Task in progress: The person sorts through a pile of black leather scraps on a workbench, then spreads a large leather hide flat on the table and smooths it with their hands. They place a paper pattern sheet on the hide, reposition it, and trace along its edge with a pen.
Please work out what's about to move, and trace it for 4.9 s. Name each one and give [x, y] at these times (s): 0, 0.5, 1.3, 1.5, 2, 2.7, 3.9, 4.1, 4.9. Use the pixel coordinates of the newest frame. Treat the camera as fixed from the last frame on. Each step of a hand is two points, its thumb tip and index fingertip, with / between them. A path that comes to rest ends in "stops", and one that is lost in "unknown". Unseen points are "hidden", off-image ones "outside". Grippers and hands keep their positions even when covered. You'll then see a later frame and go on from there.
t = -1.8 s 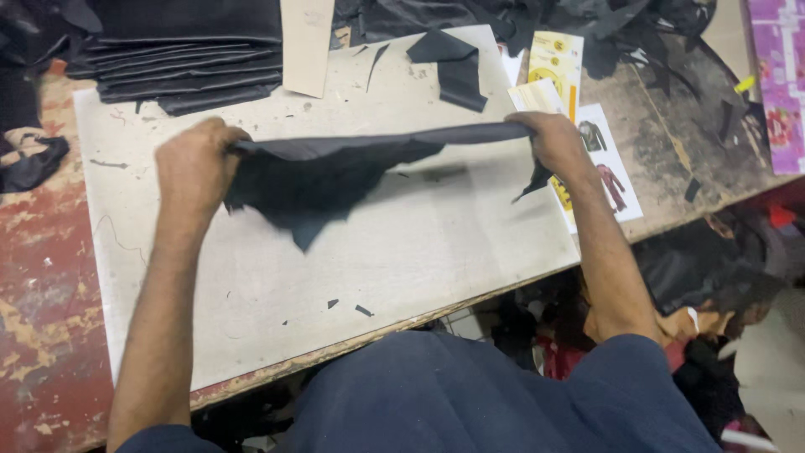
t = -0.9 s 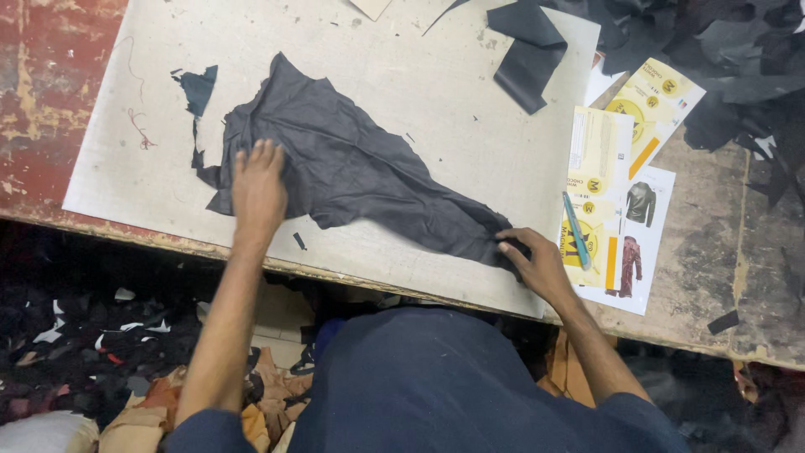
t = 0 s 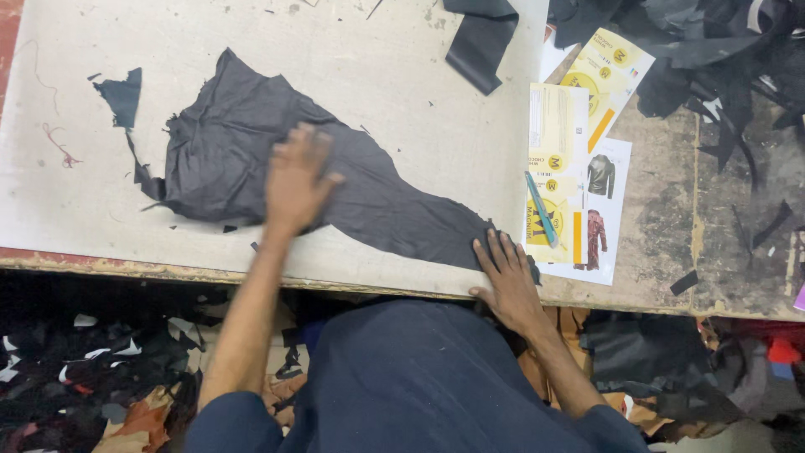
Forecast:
rectangular dark leather strip: [483, 35] [483, 35] [391, 230] [410, 217] [387, 219] [388, 207] [397, 226] [482, 243] [395, 218]
left hand: [341, 177]/[322, 135] [393, 198]/[357, 151] [363, 201]/[351, 186] [349, 197]/[340, 186] [310, 207]/[306, 181] [420, 241]/[437, 219] [482, 245]/[497, 242] [480, 214]/[494, 195] [331, 180]/[307, 170]
right hand: [468, 288]/[476, 241] [504, 177]/[503, 152] [450, 283]/[418, 264] [478, 276]/[464, 252] [480, 291]/[461, 255] [476, 271]/[466, 250] [488, 266]/[504, 265] [452, 266]/[480, 235] [473, 269]/[471, 248]

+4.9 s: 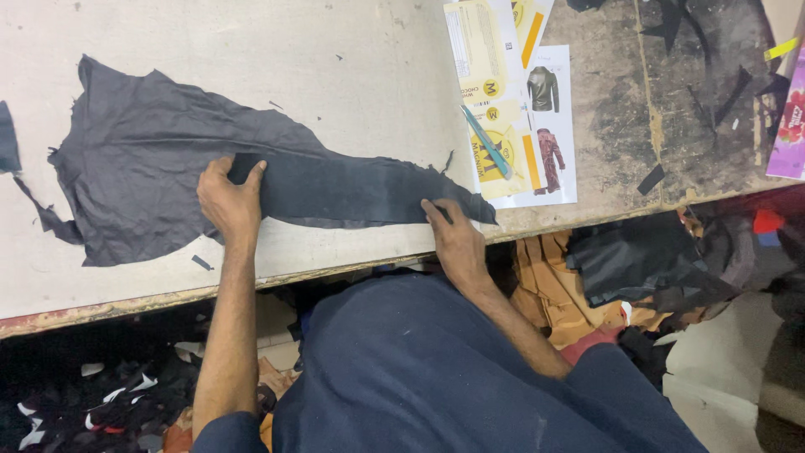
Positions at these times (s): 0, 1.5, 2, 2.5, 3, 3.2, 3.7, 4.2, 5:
rectangular dark leather strip: [340, 190] [348, 194] [341, 186] [317, 184] [329, 188] stops
teal cutting knife: [485, 141] [485, 141] [485, 141] [485, 141] [481, 133] [481, 131] [449, 211] [443, 208] [495, 230]
left hand: [263, 168]/[233, 164] [318, 194]/[297, 171] [257, 165]/[239, 167] [364, 202]/[373, 183] [420, 212]/[426, 181] [424, 216]/[429, 179] [430, 218]/[435, 180] [432, 221]/[440, 181] [333, 187]/[331, 159]
right hand: [433, 221]/[425, 201] [436, 219]/[419, 198] [436, 221]/[418, 201] [435, 225]/[420, 202] [498, 160]/[492, 142] [482, 138]/[485, 129] [442, 218]/[452, 192] [440, 218]/[448, 193] [499, 243]/[504, 219]

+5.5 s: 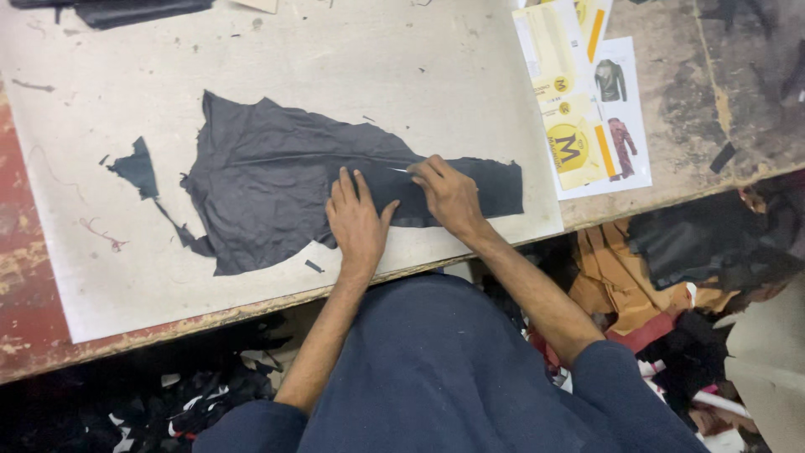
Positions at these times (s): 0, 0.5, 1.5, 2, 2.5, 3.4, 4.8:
teal cutting knife: [421, 174] [367, 160] [378, 211] [368, 163] [366, 163] [544, 181] [467, 211]
left hand: [396, 204]/[354, 172] [395, 209]/[349, 173] [336, 207]/[351, 174] [344, 208]/[344, 181] [369, 207]/[345, 182] [362, 212]/[335, 186] [334, 209]/[341, 181]
right hand: [416, 180]/[413, 170] [352, 169]/[346, 157] [375, 211]/[361, 205] [362, 167]/[353, 159] [350, 172]/[344, 161] [545, 188]/[532, 176] [475, 221]/[458, 202]

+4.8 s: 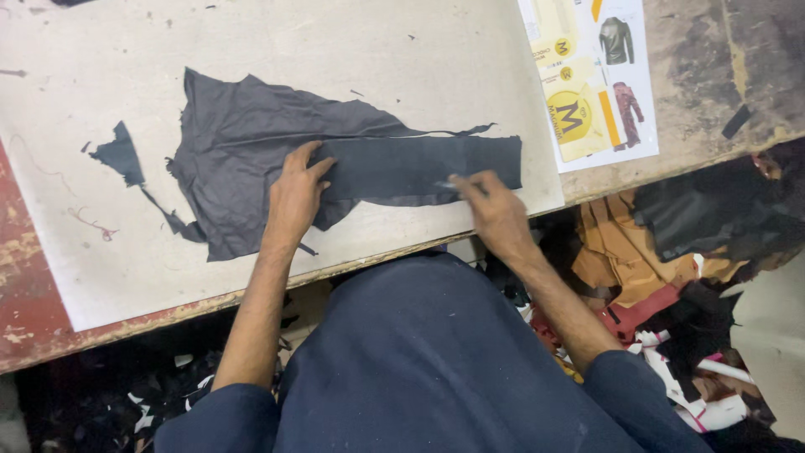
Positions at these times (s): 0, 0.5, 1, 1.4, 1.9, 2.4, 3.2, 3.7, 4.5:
teal cutting knife: [463, 186] [368, 193] [365, 196] [439, 193] [558, 182] [486, 211] [345, 173] [366, 240] [568, 109]
thin dark leather offcut: hidden hidden hidden [396, 203] [396, 203] [421, 160] [293, 4] stops
left hand: [325, 188]/[331, 159] [327, 190]/[337, 158] [325, 191]/[337, 159] [319, 189]/[336, 162] [315, 190]/[331, 161] [315, 183]/[326, 157] [349, 141]/[355, 138] [371, 133]/[366, 133] [329, 166]/[321, 144]
right hand: [472, 196]/[454, 177] [356, 199]/[341, 191] [351, 206]/[340, 196] [424, 201]/[410, 190] [570, 190]/[550, 178] [497, 219]/[486, 207] [339, 171]/[340, 152] [362, 247]/[361, 229] [492, 178]/[497, 160]

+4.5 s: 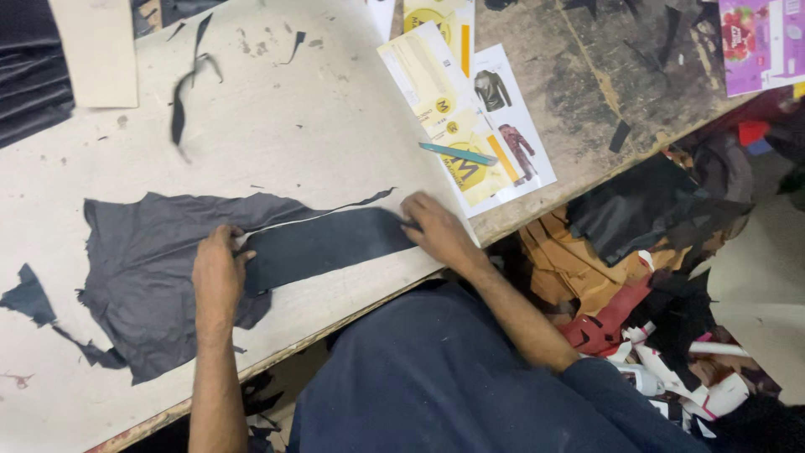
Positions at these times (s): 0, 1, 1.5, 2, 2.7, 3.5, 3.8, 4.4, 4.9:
large black leather piece: [157, 271] [157, 271] [157, 271] [157, 271] [157, 271] [292, 287] [189, 331] outside outside
rectangular dark leather strip: [324, 245] [569, 333] [625, 257] [630, 242] [637, 221] [637, 213] stops
left hand: [252, 252]/[238, 234] [485, 294]/[482, 289] [495, 287]/[474, 298] [503, 298]/[485, 304] [518, 279]/[510, 289] [276, 283]/[235, 260] [218, 314]/[210, 275] outside outside
right hand: [408, 231]/[408, 214] [655, 356]/[657, 343] [761, 248]/[768, 238] outside [577, 240]/[598, 226] [359, 296]/[340, 254] [266, 302]/[237, 265] [241, 325]/[229, 304] [221, 240]/[203, 191]

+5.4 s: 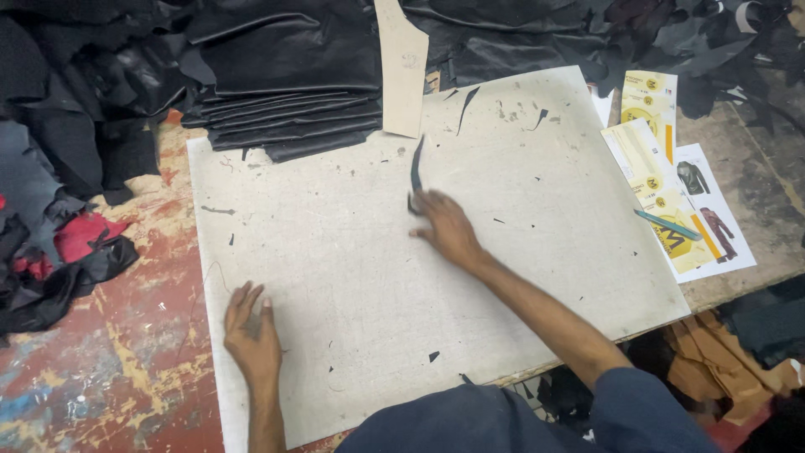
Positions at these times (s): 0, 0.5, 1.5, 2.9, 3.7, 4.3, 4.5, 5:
teal cutting knife: [668, 225] [668, 225] [698, 211] [777, 217] [777, 217] [777, 217] hidden hidden
yellow and white Magnum card: [659, 195] [659, 195] [659, 195] [656, 197] [737, 168] stops
beige paper pattern piece: [402, 65] [402, 65] [402, 65] [402, 65] [402, 65] [402, 65] [402, 65] [417, 30]
left hand: [266, 302]/[262, 288] [440, 311]/[408, 262] outside [654, 292]/[656, 280] [614, 287]/[604, 255] [407, 400]/[377, 403] [427, 318]/[415, 309] [290, 90]/[281, 67]
right hand: [412, 235]/[416, 197] [693, 441]/[729, 428] [695, 231]/[699, 221] [699, 256]/[698, 246] [674, 226]/[683, 204] [533, 208]/[522, 175] [438, 186]/[421, 148] [436, 93]/[421, 77]

